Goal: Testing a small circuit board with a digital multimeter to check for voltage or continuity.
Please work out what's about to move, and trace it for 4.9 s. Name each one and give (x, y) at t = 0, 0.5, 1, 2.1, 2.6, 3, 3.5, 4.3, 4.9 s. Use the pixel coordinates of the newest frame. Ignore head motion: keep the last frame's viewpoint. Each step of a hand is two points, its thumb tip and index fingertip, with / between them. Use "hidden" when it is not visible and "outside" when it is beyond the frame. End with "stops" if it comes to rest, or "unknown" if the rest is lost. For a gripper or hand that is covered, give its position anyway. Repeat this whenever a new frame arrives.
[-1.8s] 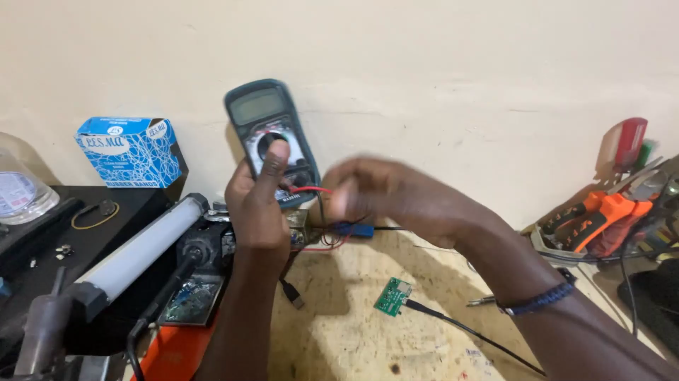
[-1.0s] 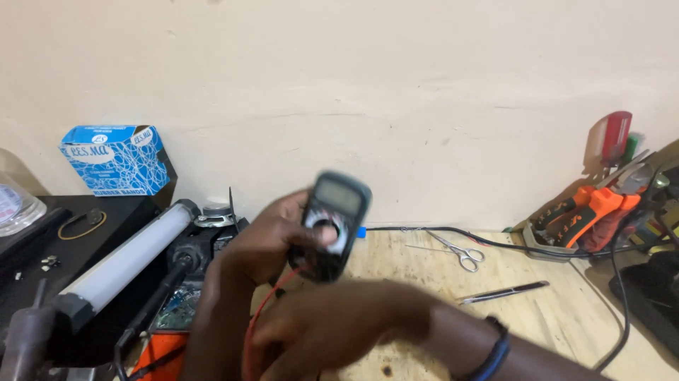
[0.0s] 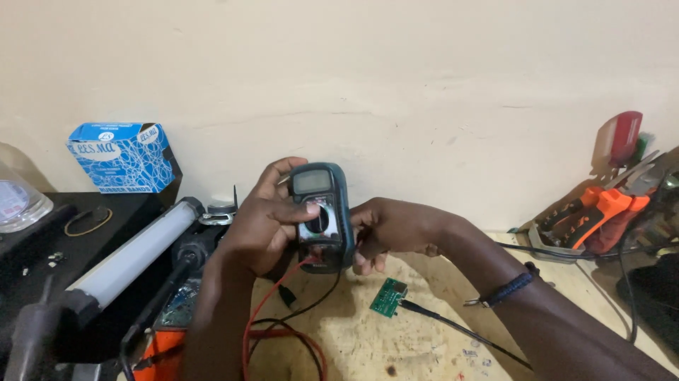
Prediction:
digital multimeter: (323, 217) (316, 202) (323, 215) (339, 225) (340, 225) (341, 213) (341, 229) stops
left hand: (321, 209)/(306, 161) (300, 193)/(304, 150) (315, 212)/(305, 166) (341, 226)/(341, 175) (340, 221)/(337, 179) (341, 222)/(339, 178) (322, 193)/(329, 177) (275, 158)/(291, 163) (231, 145)/(246, 150)
right hand: (357, 258)/(341, 254) (353, 247)/(335, 240) (353, 244)/(351, 245) (346, 254)/(320, 265) (350, 260)/(325, 278) (334, 273)/(311, 287) (295, 326)/(291, 342) (252, 340)/(256, 322) (242, 316)/(248, 286)

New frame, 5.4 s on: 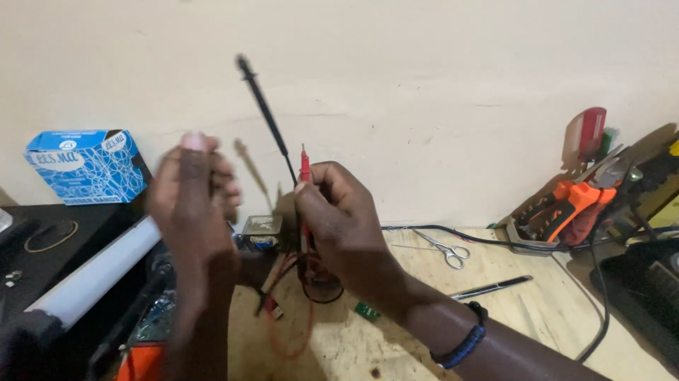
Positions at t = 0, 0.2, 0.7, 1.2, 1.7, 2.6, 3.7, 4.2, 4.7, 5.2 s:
digital multimeter: (320, 270) (320, 270) (320, 270) (320, 270) (319, 231) (322, 241) (321, 247) stops
red test probe: (306, 196) (312, 199) (348, 215) (274, 176) (298, 181) (299, 179) (292, 166) (318, 173) (400, 220) (450, 251)
black test probe: (262, 104) (312, 168) (364, 196) hidden hidden hidden hidden hidden hidden (413, 264)
small green circuit board: (367, 310) (367, 310) (367, 310) (367, 310) (367, 310) (367, 310) (367, 310) (377, 275) (410, 264) (414, 258)
black USB cable: (594, 341) (594, 341) (594, 341) (594, 341) (594, 341) (594, 341) (594, 341) (492, 333) (535, 291) (532, 295)
left hand: (191, 141)/(216, 145) (271, 153)/(302, 159) (355, 204)/(355, 211) (292, 171)/(284, 167) (310, 182)/(316, 191) (311, 186)/(319, 196) (293, 177)/(309, 186) (316, 184)/(334, 193) (398, 227)/(400, 258) (441, 257)/(456, 282)
right hand: (302, 184)/(307, 207) (310, 188)/(306, 202) (346, 205)/(352, 197) (322, 245)/(334, 233) (321, 241)/(323, 240) (323, 244)/(352, 223) (388, 266)/(375, 236) (400, 291)/(417, 278) (449, 254)/(434, 252) (445, 258)/(440, 263)

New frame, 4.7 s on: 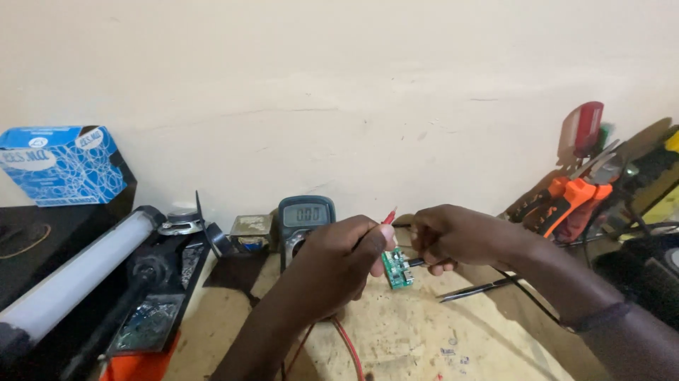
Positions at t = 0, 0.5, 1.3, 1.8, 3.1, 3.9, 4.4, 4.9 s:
red test probe: (387, 221) (438, 252) (391, 239) (397, 249) (410, 266) (430, 220) (426, 223) (425, 226)
black test probe: hidden (395, 269) hidden hidden (376, 283) (392, 243) (370, 235) (370, 238)
small green circuit board: (397, 268) (398, 262) (400, 253) (403, 248) hidden (403, 252) (402, 249) (398, 259)
black USB cable: (525, 293) (522, 298) (500, 312) (497, 309) (510, 313) stops
left hand: (385, 229)/(387, 261) (428, 260)/(445, 285) (393, 243)/(399, 248) (399, 246)/(404, 264) (349, 208)/(400, 230) (392, 248)/(384, 227) (386, 238)/(387, 237) (380, 249)/(384, 250)
right hand: (437, 254)/(423, 252) (433, 258)/(429, 263) (422, 270)/(423, 267) (418, 250)/(424, 243) (381, 284)/(366, 265) (399, 234)/(400, 237) (404, 240)/(392, 238) (399, 239)/(393, 246)

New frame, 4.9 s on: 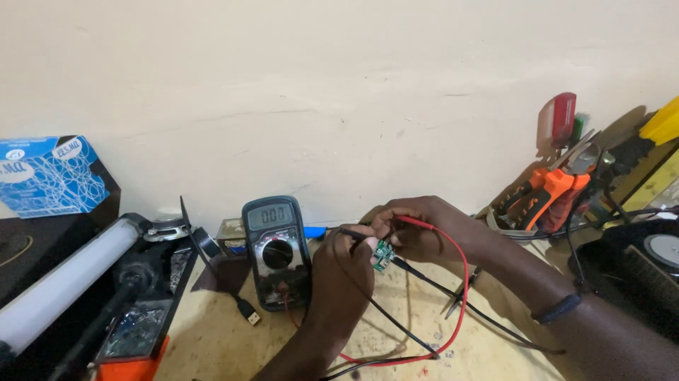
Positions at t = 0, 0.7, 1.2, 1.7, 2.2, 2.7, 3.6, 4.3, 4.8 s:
red test probe: (410, 221) (410, 221) (411, 203) (410, 212) (408, 213) stops
right hand: (385, 235)/(379, 242) (389, 232)/(376, 239) (385, 210)/(361, 206) (393, 230)/(387, 235) (382, 233)/(385, 236) (384, 234)/(385, 235) stops

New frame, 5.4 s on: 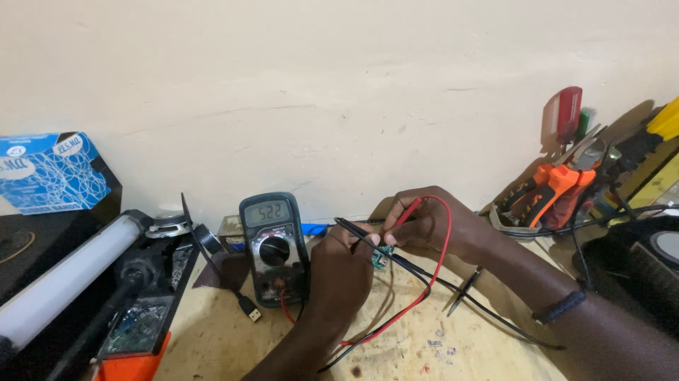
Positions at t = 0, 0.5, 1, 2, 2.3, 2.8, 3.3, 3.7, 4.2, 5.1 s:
digital multimeter: (275, 250) (275, 250) (275, 250) (275, 250) (275, 250) (275, 250) (275, 250) (275, 250) (275, 250) (306, 256)
red test probe: (406, 214) (406, 214) (405, 213) (364, 200) (349, 219) (347, 234) (177, 204) (205, 288) hidden hidden
black test probe: (355, 230) (355, 230) (355, 229) (356, 223) (358, 238) (343, 249) (180, 209) hidden hidden hidden
small green circuit board: (382, 255) (381, 255) (381, 254) (374, 253) (374, 253) (374, 253) (374, 253) (374, 253) (362, 232) hidden
black USB cable: (469, 300) (469, 300) (469, 300) (469, 300) (469, 300) (469, 300) (469, 300) (469, 300) (473, 304) (563, 318)
left hand: (373, 234)/(376, 233) (372, 233)/(375, 233) (372, 233)/(379, 234) (368, 221)/(374, 201) (339, 210)/(362, 193) (354, 238)/(363, 187) (208, 145)/(212, 166) (234, 215)/(217, 225) (320, 244)/(292, 181) (328, 237)/(323, 197)
right hand: (384, 236)/(384, 235) (385, 234)/(384, 232) (382, 237)/(383, 234) (370, 215)/(352, 190) (370, 224)/(346, 198) (363, 238)/(341, 200) (330, 271)/(322, 271) (378, 277)/(390, 261) (405, 249)/(411, 248) (307, 285)/(299, 251)

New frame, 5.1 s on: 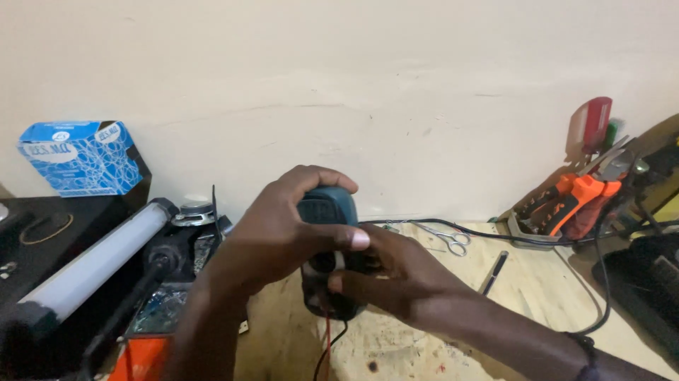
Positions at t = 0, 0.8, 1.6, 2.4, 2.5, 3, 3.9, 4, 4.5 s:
digital multimeter: (331, 252) (209, 329) stops
small green circuit board: hidden hidden (388, 237) (387, 241) (388, 238) (396, 220) (386, 239) stops
black USB cable: (594, 326) (594, 326) (510, 314) (495, 314) (500, 315) (524, 300) (507, 301) stops
blue battery with wires: (333, 226) (333, 226) (354, 234) (373, 263) (372, 263) (373, 255) (376, 258) stops
left hand: (360, 234)/(352, 195) (525, 236)/(477, 250) (332, 219)/(326, 221) (351, 253)/(363, 266) (359, 256)/(368, 258) (366, 214)/(371, 215) (371, 223)/(374, 230) (368, 224)/(371, 230) (366, 228)/(372, 231)
right hand: (335, 280)/(325, 247) (302, 328)/(294, 322) (422, 253)/(419, 248) (412, 255)/(406, 237) (413, 251)/(401, 233) (424, 228)/(414, 237) (412, 243)/(401, 244) (410, 244)/(397, 240) (408, 241)/(394, 236)

